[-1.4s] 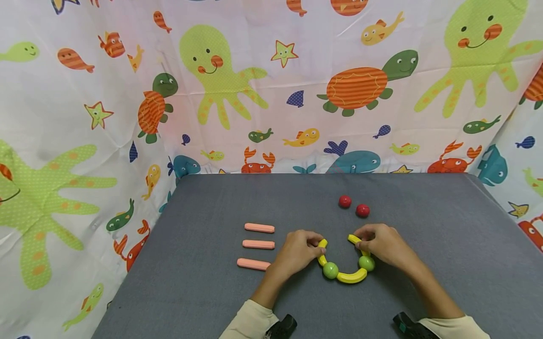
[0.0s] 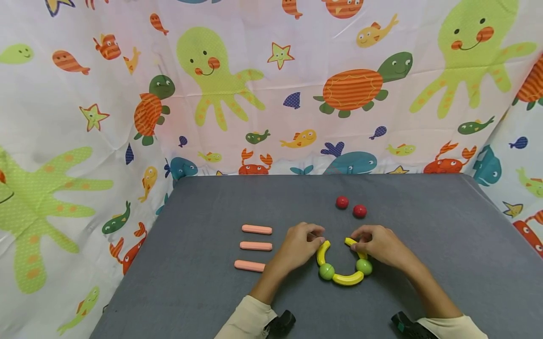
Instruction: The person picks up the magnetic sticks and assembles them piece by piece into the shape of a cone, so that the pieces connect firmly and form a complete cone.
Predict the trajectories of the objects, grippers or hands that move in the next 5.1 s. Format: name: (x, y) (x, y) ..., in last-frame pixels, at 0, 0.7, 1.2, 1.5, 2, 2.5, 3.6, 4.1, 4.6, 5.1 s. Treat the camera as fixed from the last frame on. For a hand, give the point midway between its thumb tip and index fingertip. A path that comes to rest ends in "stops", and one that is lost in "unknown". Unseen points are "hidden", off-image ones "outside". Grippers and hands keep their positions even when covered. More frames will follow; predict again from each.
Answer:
red magnetic ball: (342, 202) (342, 202) (342, 202) (342, 202) (340, 205) (339, 208) (334, 220) (333, 228) (336, 234) (338, 236)
left hand: (326, 234) (334, 200) (342, 199) (346, 200) (345, 204) (344, 208) (339, 219) (338, 228) (340, 233) (342, 235)

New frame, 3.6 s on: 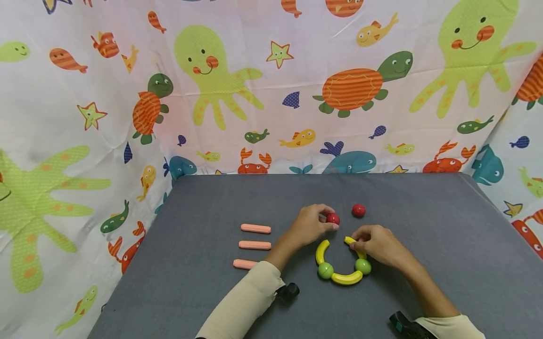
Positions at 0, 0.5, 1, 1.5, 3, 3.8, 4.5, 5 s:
red magnetic ball: (333, 219) (332, 227) (335, 233) stops
left hand: (338, 218) (337, 227) (339, 233) (341, 235) (327, 242) (328, 238) stops

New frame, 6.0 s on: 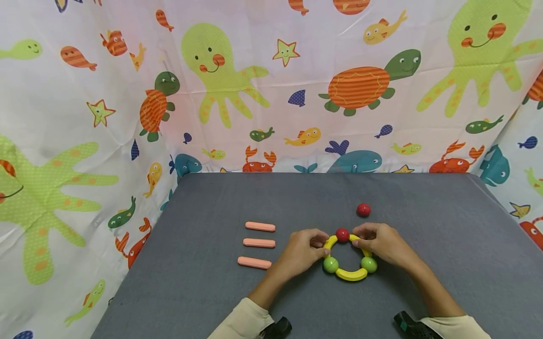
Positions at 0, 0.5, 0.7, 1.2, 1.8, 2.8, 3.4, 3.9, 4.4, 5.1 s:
yellow curved magnetic stick: (328, 245) (329, 245) (330, 245) (338, 231) (346, 229) (353, 229) (351, 232) stops
yellow curved magnetic stick: (361, 243) (364, 248) (367, 252) (361, 257) (357, 260) (349, 258) (339, 259) (333, 259) stops
yellow curved magnetic stick: (351, 276) (351, 276) (349, 278) (327, 258) (323, 246) (324, 234) (322, 230) (321, 228) hidden hidden
green magnetic ball: (331, 265) (330, 265) (329, 264) (321, 237) (328, 228) (337, 223) stops
green magnetic ball: (369, 265) (369, 266) (369, 269) (346, 267) (337, 261) (329, 251) (321, 248) (317, 244) stops
red magnetic ball: (342, 234) (343, 235) (345, 236) (355, 236) (362, 241) (364, 245) (358, 251) (352, 252) stops
pink straight magnetic stick: (255, 263) (255, 263) (255, 263) (255, 263) (255, 264) (281, 237) (306, 222) (321, 211) (339, 207) (342, 208)
left hand: (331, 243) (316, 247) (304, 248) (273, 250) (256, 261) (283, 241) (310, 228) (324, 218) (341, 214) (343, 215)
right hand: (352, 237) (346, 234) (348, 234) (352, 233) (357, 239) (361, 244) (357, 249) (352, 251) stops

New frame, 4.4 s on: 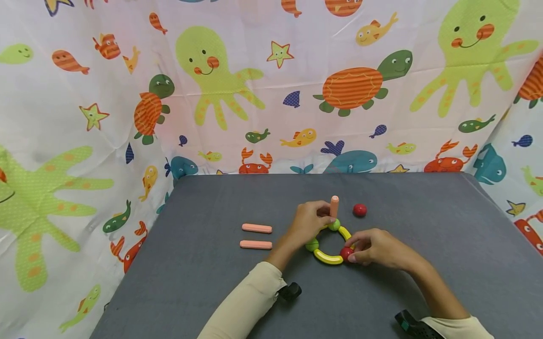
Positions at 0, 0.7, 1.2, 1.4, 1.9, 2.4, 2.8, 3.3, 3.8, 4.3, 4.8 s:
pink straight magnetic stick: (256, 245) (256, 245) (256, 245) (256, 245) (256, 245) (256, 245) (256, 245) (255, 246) (257, 249) (259, 249) (267, 236)
left hand: (337, 214) (339, 215) (335, 217) (329, 218) (307, 228) (278, 241) (261, 243) (257, 243) (256, 248) (257, 248) (269, 240)

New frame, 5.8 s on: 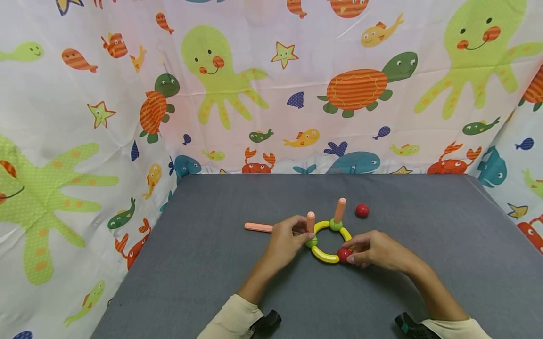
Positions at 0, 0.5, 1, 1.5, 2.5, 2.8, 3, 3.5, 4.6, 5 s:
yellow curved magnetic stick: (346, 234) (346, 234) (346, 234) (346, 234) (349, 241) (352, 244) (354, 248) (351, 257) (323, 257) (320, 254)
yellow curved magnetic stick: (324, 257) (324, 257) (324, 257) (324, 257) (324, 257) (323, 257) (324, 256) (318, 248) hidden hidden
yellow curved magnetic stick: (320, 226) (320, 226) (320, 226) (320, 226) (323, 225) (327, 226) (331, 227) (339, 227) (343, 232) (345, 234)
green magnetic ball: (336, 224) (336, 224) (336, 224) (336, 224) (336, 225) (341, 227) (346, 229) (353, 237) (342, 255) (338, 256)
green magnetic ball: (311, 241) (311, 241) (311, 241) (311, 241) (312, 239) (314, 237) (316, 236) (322, 230) (335, 224) (337, 225)
red magnetic ball: (344, 254) (344, 254) (344, 254) (344, 256) (344, 257) (343, 259) (343, 261) (334, 260) (311, 242) (310, 240)
pink straight magnetic stick: (340, 209) (340, 209) (340, 209) (340, 209) (341, 211) (347, 213) (352, 216) (359, 224) (347, 243) (343, 244)
pink straight magnetic stick: (311, 224) (313, 225) (313, 225) (313, 226) (314, 225) (316, 223) (319, 223) (324, 217) (337, 213) (339, 213)
left hand: (315, 229) (318, 231) (318, 231) (316, 235) (316, 236) (318, 234) (321, 234) (324, 227) (337, 221) (339, 221)
right hand: (345, 253) (344, 253) (344, 253) (345, 245) (335, 223) (340, 226) (344, 228) (353, 236) (345, 255) (341, 255)

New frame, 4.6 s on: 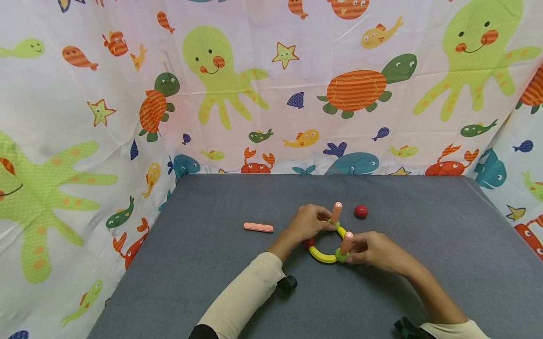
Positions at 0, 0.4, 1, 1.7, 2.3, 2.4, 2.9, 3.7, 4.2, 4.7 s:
pink straight magnetic stick: (259, 227) (259, 227) (259, 227) (259, 227) (260, 227) (260, 228) (264, 230) (276, 215) (298, 214) (309, 220)
left hand: (336, 222) (338, 222) (314, 219) (274, 219) (265, 223) (264, 224) (264, 228) (279, 218) (301, 219) (314, 223)

